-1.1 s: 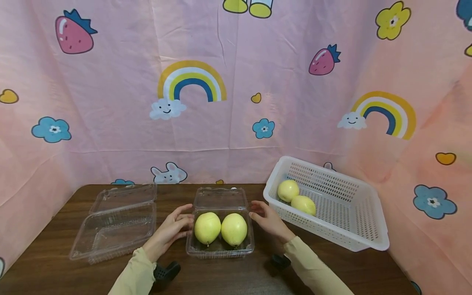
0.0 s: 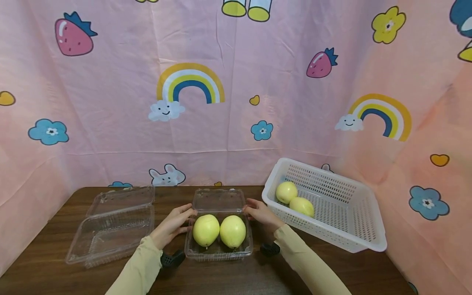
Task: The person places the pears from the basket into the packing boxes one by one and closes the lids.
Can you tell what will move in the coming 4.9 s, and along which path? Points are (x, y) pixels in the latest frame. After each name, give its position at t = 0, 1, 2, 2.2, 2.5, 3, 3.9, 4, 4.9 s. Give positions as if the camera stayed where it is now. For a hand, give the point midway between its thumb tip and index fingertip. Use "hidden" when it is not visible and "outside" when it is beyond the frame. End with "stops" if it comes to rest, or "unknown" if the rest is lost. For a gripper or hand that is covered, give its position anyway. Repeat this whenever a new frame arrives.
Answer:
left hand: (186, 208) (188, 205) (186, 202) (186, 203) (185, 203) (184, 207) (176, 207) (176, 206) (176, 215)
right hand: (238, 204) (236, 201) (239, 199) (240, 200) (240, 201) (241, 203) (247, 208) (247, 208) (246, 219)

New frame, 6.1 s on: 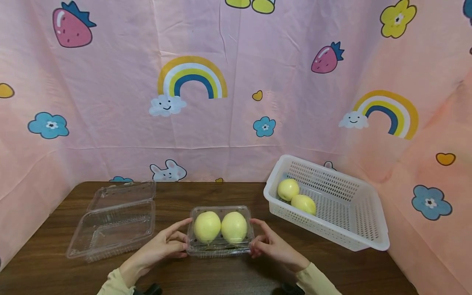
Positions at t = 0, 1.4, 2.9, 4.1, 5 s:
clear plastic clamshell box: (221, 230) (220, 226) (221, 226) (220, 225) (220, 218)
left hand: (182, 230) (186, 225) (187, 225) (192, 223) (194, 217)
right hand: (243, 232) (241, 226) (241, 226) (236, 224) (233, 218)

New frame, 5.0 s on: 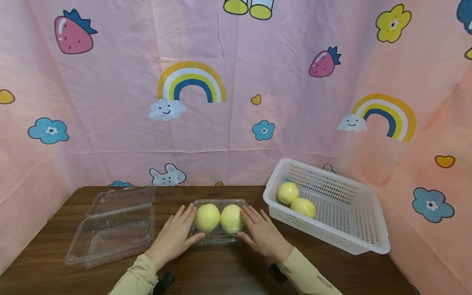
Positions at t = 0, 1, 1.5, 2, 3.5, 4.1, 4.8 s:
clear plastic clamshell box: (219, 222) (218, 213) (218, 204) (217, 198) (217, 191) stops
left hand: (193, 221) (196, 211) (195, 201) (196, 193) (195, 192) (193, 201) (187, 209)
right hand: (232, 221) (229, 210) (226, 201) (225, 194) (224, 191) (224, 197) (227, 205)

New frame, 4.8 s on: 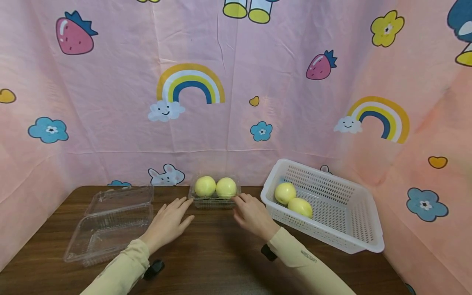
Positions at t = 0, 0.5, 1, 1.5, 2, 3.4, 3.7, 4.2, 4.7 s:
clear plastic clamshell box: (114, 225) (114, 225) (114, 225) (114, 225) (114, 225) (115, 225) (115, 225) (119, 225) (124, 228)
left hand: (186, 208) (180, 210) (169, 213) (142, 217) (107, 225) (72, 225) (72, 229) (75, 229) (80, 233)
right hand: (225, 204) (230, 208) (233, 211) (238, 213) (240, 215) (248, 221) (252, 221) (259, 213) (270, 206)

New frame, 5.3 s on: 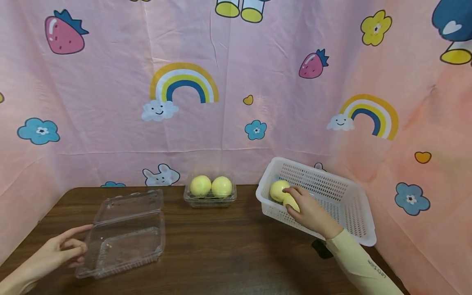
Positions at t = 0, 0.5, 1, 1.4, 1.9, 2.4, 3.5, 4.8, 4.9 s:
clear plastic clamshell box: (126, 231) (135, 233) (143, 237) (149, 241) (151, 249) (155, 256) (180, 259) (201, 255) (201, 255)
left hand: (80, 237) (93, 236) (102, 239) (108, 243) (109, 251) (112, 258) (141, 259) (165, 254) (165, 254)
right hand: (276, 198) (286, 200) (290, 202) (291, 201) (290, 203) (289, 204) (285, 204) (290, 198) (292, 196)

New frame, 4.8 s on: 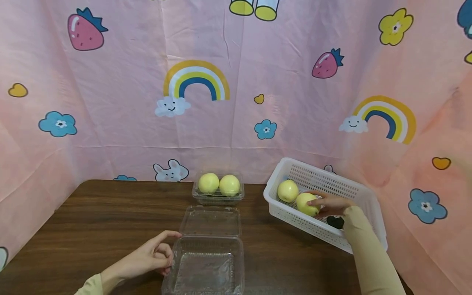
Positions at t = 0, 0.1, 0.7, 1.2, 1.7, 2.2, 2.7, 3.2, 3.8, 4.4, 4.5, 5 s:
clear plastic clamshell box: (207, 251) (208, 251) (213, 250) (217, 249) stops
yellow pear: (308, 204) (309, 204) (308, 196) (307, 193) (302, 193) (294, 196) (293, 198) (290, 198) (281, 207) (268, 223) (265, 225) (248, 232)
left hand: (172, 247) (173, 248) (178, 248) (182, 247) stops
right hand: (299, 199) (300, 197) (299, 190) (298, 187) (293, 187) (284, 190) (284, 192) (280, 193) (272, 201) (258, 216) (255, 219) (238, 228)

